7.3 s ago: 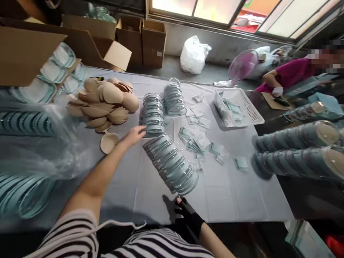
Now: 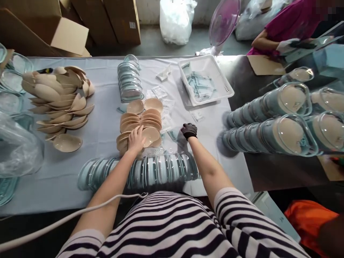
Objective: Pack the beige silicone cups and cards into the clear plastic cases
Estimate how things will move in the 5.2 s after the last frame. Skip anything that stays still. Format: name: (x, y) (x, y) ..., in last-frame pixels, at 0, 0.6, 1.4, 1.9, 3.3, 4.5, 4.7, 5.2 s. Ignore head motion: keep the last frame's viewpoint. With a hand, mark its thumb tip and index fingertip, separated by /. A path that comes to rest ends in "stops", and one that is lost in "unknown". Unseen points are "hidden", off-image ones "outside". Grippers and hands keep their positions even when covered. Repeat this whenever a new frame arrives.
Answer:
pair of beige silicone cups: (142, 139) (139, 149) (144, 150) (146, 173) (199, 179) (194, 171) (193, 171) hidden
small white and teal card packet: (182, 136) (157, 150) (148, 146) hidden hidden hidden hidden hidden
left hand: (146, 137)/(143, 126) (152, 143)/(151, 147) (143, 161)/(153, 149) (137, 155)/(151, 152) (196, 188)/(195, 180) (195, 184)/(196, 176) (196, 184)/(194, 177) (183, 140)/(182, 137)
right hand: (182, 130)/(182, 128) (162, 146)/(162, 148) (156, 137)/(156, 133) (147, 195)/(151, 173) (197, 186)/(202, 181) (192, 182)/(189, 184) (193, 183)/(191, 187) (204, 159)/(202, 157)

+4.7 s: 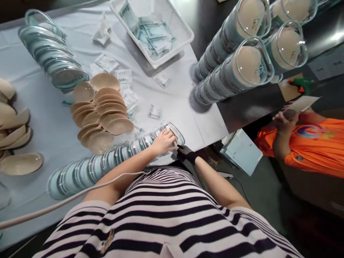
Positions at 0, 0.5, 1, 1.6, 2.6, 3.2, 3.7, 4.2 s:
pair of beige silicone cups: (110, 134) (110, 134) (110, 134) (129, 126) (168, 151) (172, 146) (169, 142) (169, 140)
small white and teal card packet: (155, 112) (155, 113) (142, 127) (131, 129) hidden hidden hidden hidden
left hand: (176, 148)/(174, 142) (156, 112)/(154, 109) (144, 124)/(145, 124) (125, 122)/(126, 120) (155, 145)/(164, 145) (168, 155)/(166, 146) (168, 154)/(164, 147) (170, 155)/(168, 148)
right hand: (176, 148)/(175, 151) (175, 123)/(175, 122) unknown

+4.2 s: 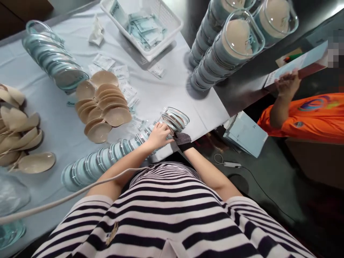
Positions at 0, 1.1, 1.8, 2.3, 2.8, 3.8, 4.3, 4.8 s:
pair of beige silicone cups: (109, 125) (109, 125) (109, 125) (115, 121) (115, 129) (172, 145) (163, 142) (163, 140)
small white and teal card packet: hidden (136, 125) (126, 123) (125, 121) (119, 125) hidden hidden hidden
right hand: (172, 135)/(173, 136) (144, 133)/(143, 124) (130, 122)/(136, 127) (127, 116)/(128, 114) (118, 118)/(121, 118) (175, 153)/(174, 147) (165, 150)/(168, 143) (163, 145)/(163, 143)

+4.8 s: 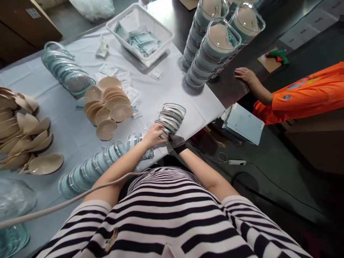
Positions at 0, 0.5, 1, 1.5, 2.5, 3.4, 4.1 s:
pair of beige silicone cups: (114, 121) (114, 121) (114, 121) (114, 121) (130, 109) (147, 153) (175, 144)
small white and teal card packet: hidden hidden (131, 91) (146, 112) (138, 113) hidden hidden
left hand: (166, 140)/(165, 136) (154, 143)/(151, 128) (138, 94)/(136, 93) (141, 107)/(143, 111) (129, 106)/(132, 102) (141, 139)/(144, 139) (154, 160)/(158, 157)
right hand: (167, 137)/(167, 137) (166, 141)/(166, 141) (171, 135)/(170, 137) (152, 107)/(153, 98) (139, 105)/(138, 101) (149, 172)/(149, 146) (181, 150)/(179, 149)

